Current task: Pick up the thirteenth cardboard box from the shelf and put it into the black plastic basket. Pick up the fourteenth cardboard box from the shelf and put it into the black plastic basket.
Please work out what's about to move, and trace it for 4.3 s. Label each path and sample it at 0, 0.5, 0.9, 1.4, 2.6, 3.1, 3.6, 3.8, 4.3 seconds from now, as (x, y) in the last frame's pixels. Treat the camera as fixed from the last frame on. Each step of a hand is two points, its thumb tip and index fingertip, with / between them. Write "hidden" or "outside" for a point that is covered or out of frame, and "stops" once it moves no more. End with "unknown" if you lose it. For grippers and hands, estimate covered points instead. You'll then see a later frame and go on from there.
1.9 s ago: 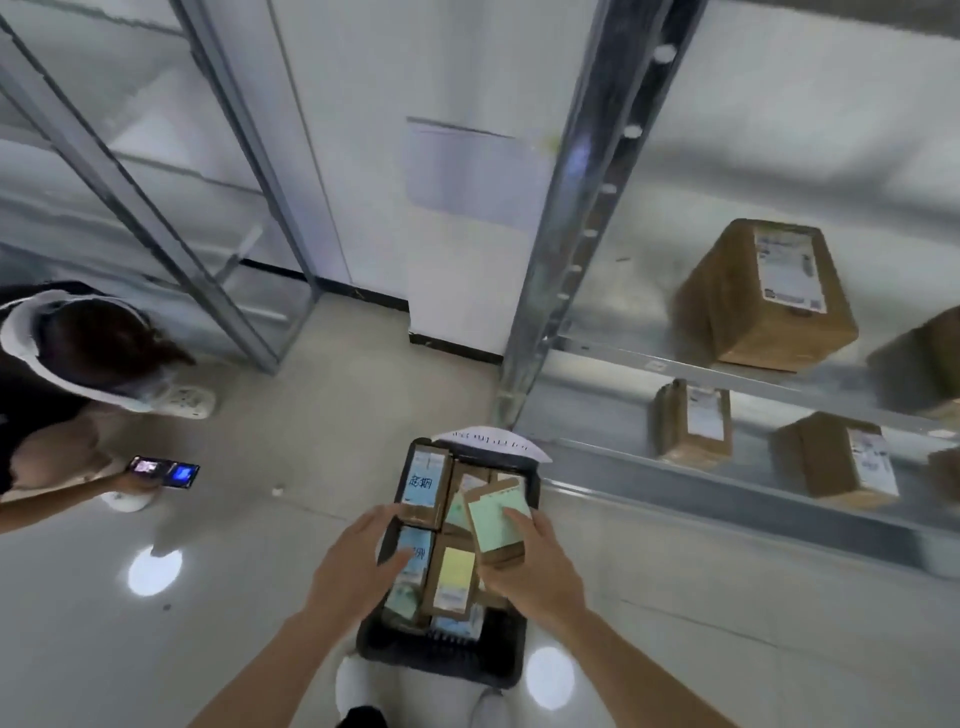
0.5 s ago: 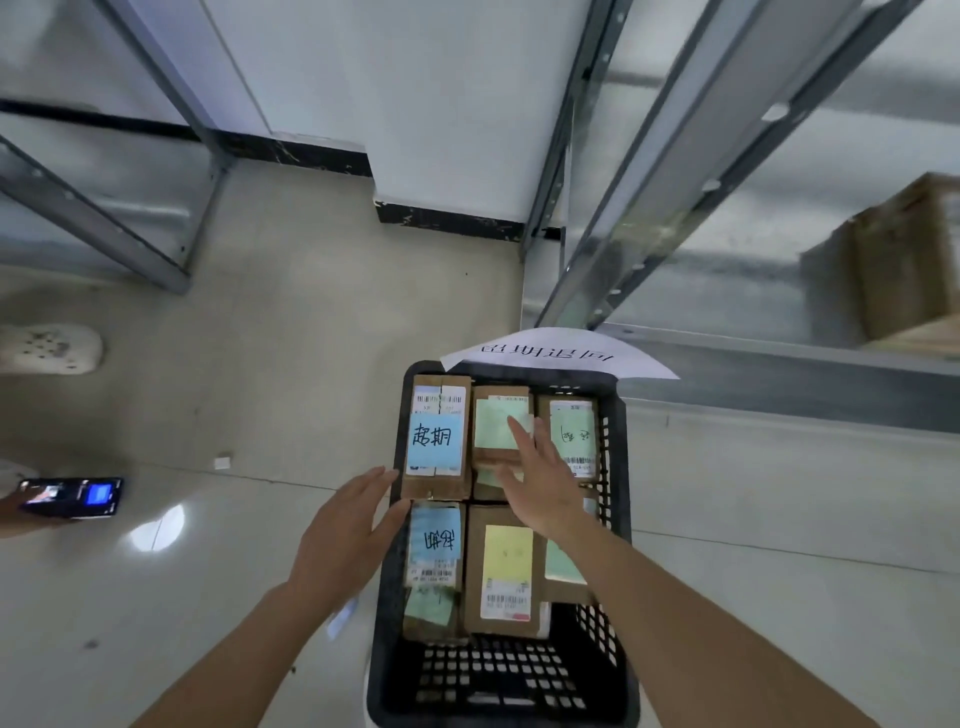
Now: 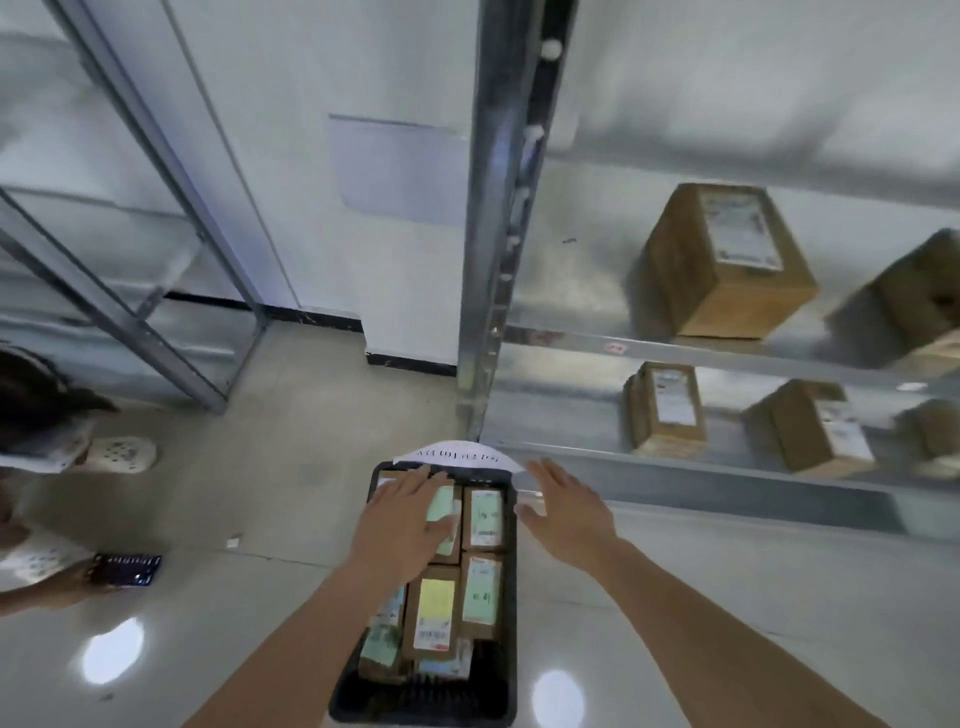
left hand: (451, 505)/(440, 460) (945, 671)/(860, 454) unknown
right hand: (519, 501)/(526, 457) outside unknown

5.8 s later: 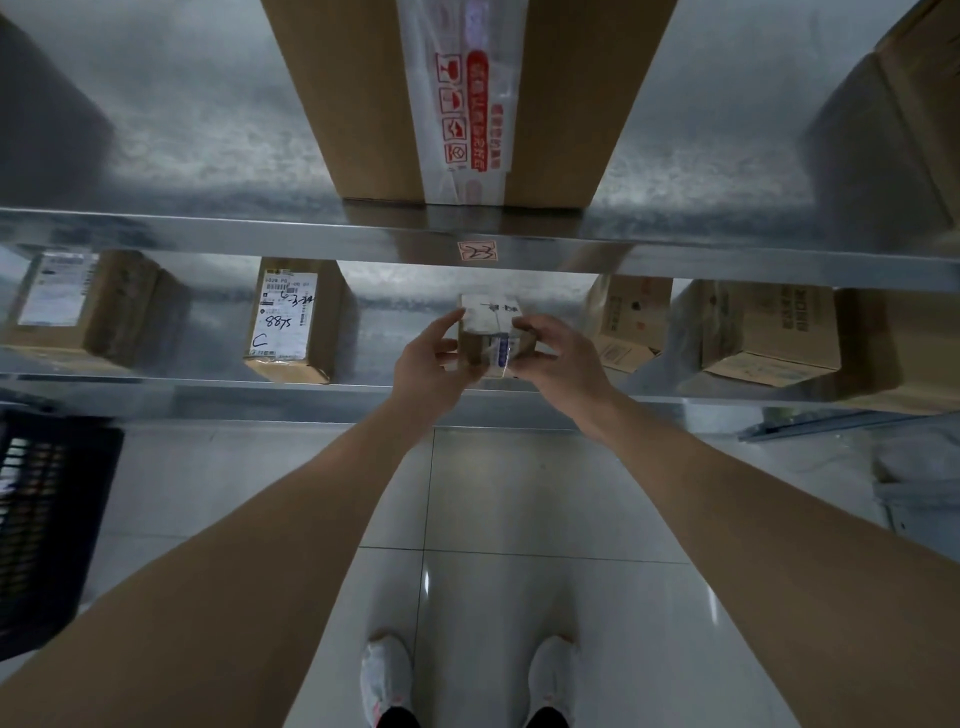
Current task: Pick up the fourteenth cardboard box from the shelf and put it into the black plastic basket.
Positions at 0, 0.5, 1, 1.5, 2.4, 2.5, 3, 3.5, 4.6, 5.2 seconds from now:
small box with white label and blue-striped tape: (492, 335) (491, 322) (490, 325) (298, 379) stops
small printed cardboard box with green note: (629, 320) (629, 320) (629, 320) (629, 320) (641, 328) (644, 340) (717, 430) hidden hidden hidden
left hand: (489, 366)/(465, 314) (480, 356)/(463, 319) (476, 358)/(461, 321) (566, 325)/(548, 292) (623, 373)/(616, 310) (630, 387)/(621, 329) (713, 418)/(649, 426) unknown
right hand: (507, 366)/(514, 324) (505, 360)/(510, 324) (501, 364)/(506, 324) (641, 315)/(646, 290) (655, 372)/(690, 305) (652, 390)/(681, 319) (755, 416)/(743, 433) unknown

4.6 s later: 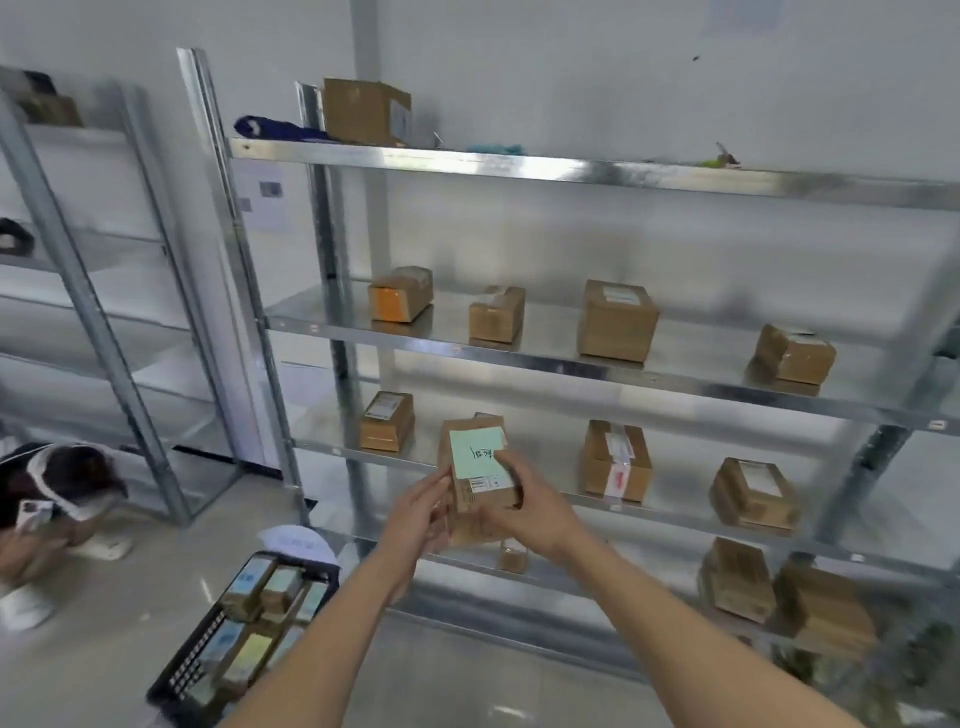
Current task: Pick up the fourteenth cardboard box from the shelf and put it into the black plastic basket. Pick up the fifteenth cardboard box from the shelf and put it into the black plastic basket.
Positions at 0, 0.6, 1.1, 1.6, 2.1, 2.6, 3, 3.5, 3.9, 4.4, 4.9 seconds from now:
small printed cardboard box with green note: (478, 473) (167, 476) (216, 458) (255, 524) (280, 574) (298, 576) (298, 573) (302, 578) (302, 578) hidden hidden
left hand: (450, 479)/(461, 465) (111, 492)/(126, 477) (139, 487)/(139, 471) (208, 530)/(213, 519) (232, 578)/(240, 562) (245, 600)/(253, 583) (242, 598)/(249, 582) (272, 512)/(278, 494) (278, 450)/(292, 425) (330, 416)/(354, 371) (609, 502)/(614, 436)
right hand: (477, 508)/(495, 451) (139, 514)/(188, 453) (184, 481)/(227, 452) (226, 537)/(264, 520) (255, 586)/(285, 569) (273, 588)/(301, 570) (277, 585)/(305, 568) (295, 525)/(324, 505) (299, 467)/(335, 439) (377, 472)/(438, 432) (727, 597)/(803, 531)

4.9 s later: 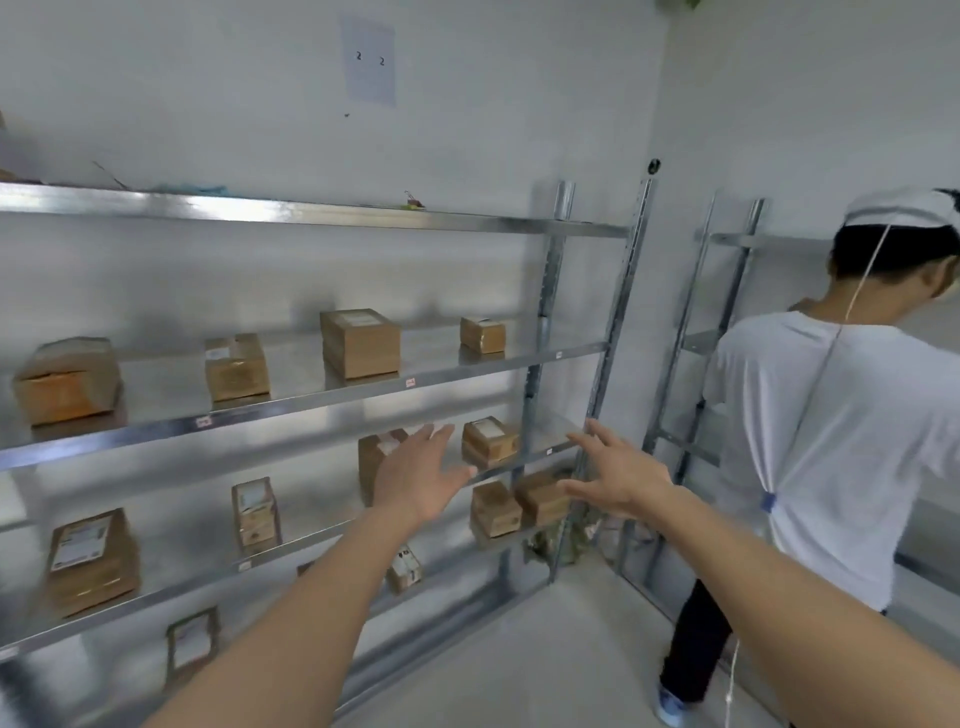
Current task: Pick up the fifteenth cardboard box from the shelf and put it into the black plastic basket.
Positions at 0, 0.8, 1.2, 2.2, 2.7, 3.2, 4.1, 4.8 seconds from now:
cardboard box with white 8825 label: (495, 509) (495, 509) (495, 509) (495, 509) (495, 509) (507, 493) (509, 498) (504, 509)
left hand: (475, 465)/(451, 421) (541, 368)/(523, 347) (541, 373)/(525, 357) (521, 503)/(506, 496) (503, 515)/(491, 505) (502, 518)/(488, 501) (501, 505)/(487, 515) (502, 521)/(476, 510)
right hand: (556, 481)/(567, 426) (583, 374)/(584, 348) (578, 376)/(574, 357) (539, 500)/(533, 492) (507, 510)/(505, 498) (509, 515)/(506, 494) (507, 494)/(507, 501) (514, 512)/(503, 496)

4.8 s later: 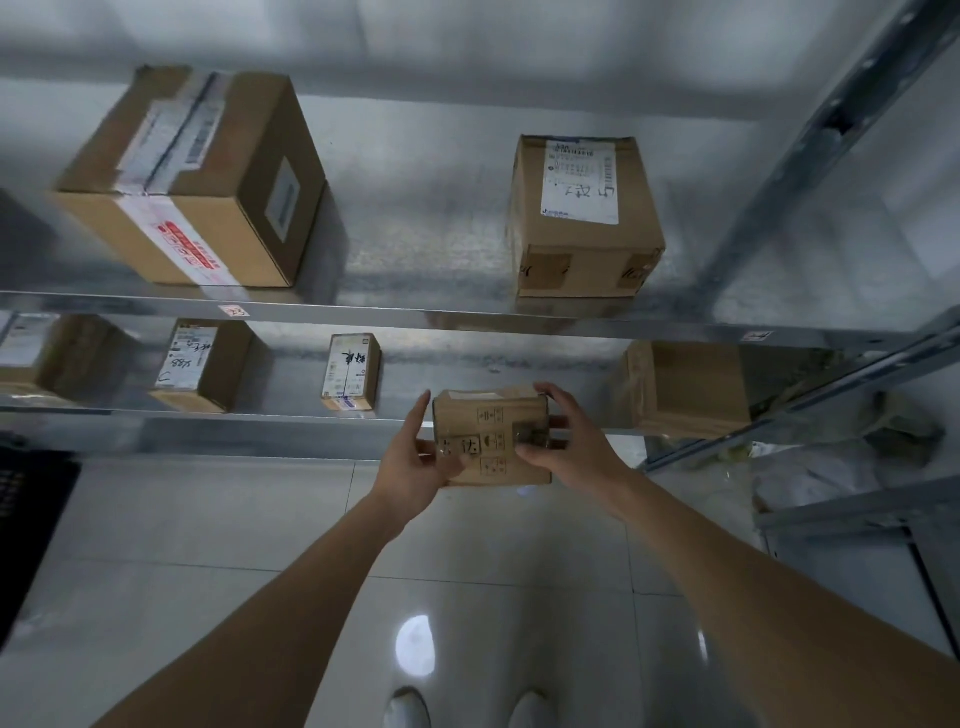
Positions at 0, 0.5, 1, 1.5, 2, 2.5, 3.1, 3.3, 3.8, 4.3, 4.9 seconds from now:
cardboard box with white 8825 label: (490, 437) (492, 428) (499, 395) (488, 376) stops
larger cardboard box with green note: (689, 389) (689, 389) (689, 389) (689, 389) (689, 389) (689, 389) (691, 381) (680, 383) (681, 380) (675, 421) (741, 461)
left hand: (470, 459)/(432, 392) (476, 432)/(451, 398) (483, 431)/(464, 379) (469, 415)/(455, 365) (482, 401)/(468, 359) (588, 405)/(574, 367) (679, 404)/(663, 368) (670, 401)/(657, 361) (673, 407)/(656, 360) (651, 468)/(630, 381) (714, 443)/(644, 436)
right hand: (519, 453)/(530, 391) (520, 438)/(531, 420) (516, 433)/(528, 395) (500, 412)/(511, 374) (511, 400)/(520, 366) (651, 397)/(659, 371) (700, 399)/(716, 374) (690, 401)/(705, 372) (690, 409)/(708, 372) (687, 454)/(746, 404) (817, 491)/(800, 518)

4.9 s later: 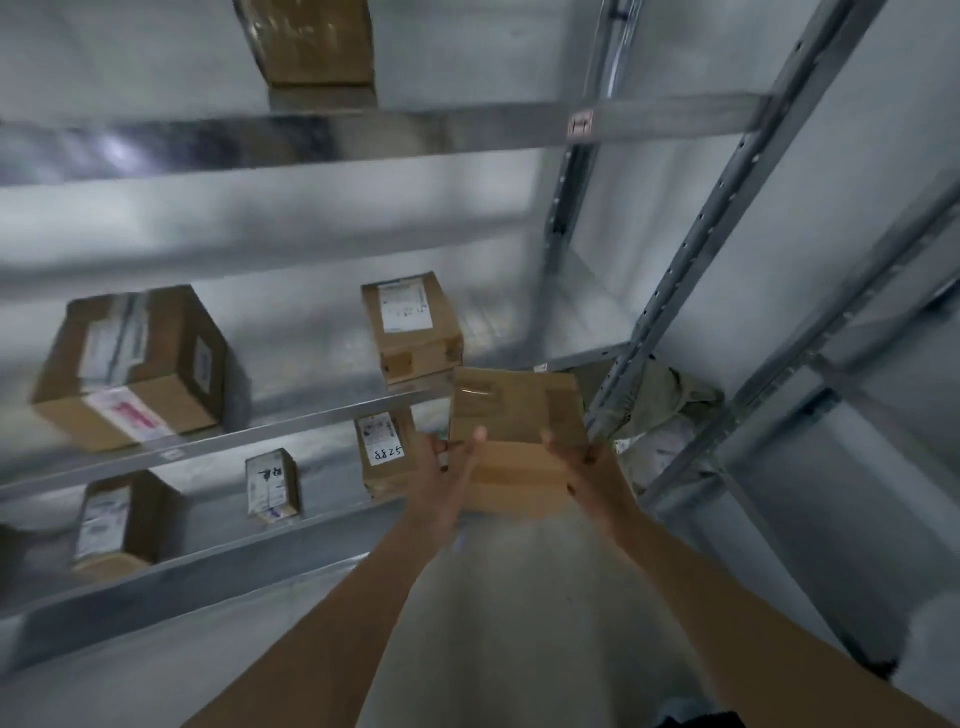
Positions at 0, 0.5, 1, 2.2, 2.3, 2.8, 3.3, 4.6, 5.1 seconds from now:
larger cardboard box with green note: (514, 440) (527, 417) (499, 477) hidden hidden hidden hidden outside outside
left hand: (482, 431)/(461, 442) (472, 549)/(387, 368) unknown
right hand: (536, 439)/(540, 456) (590, 577)/(644, 353) unknown

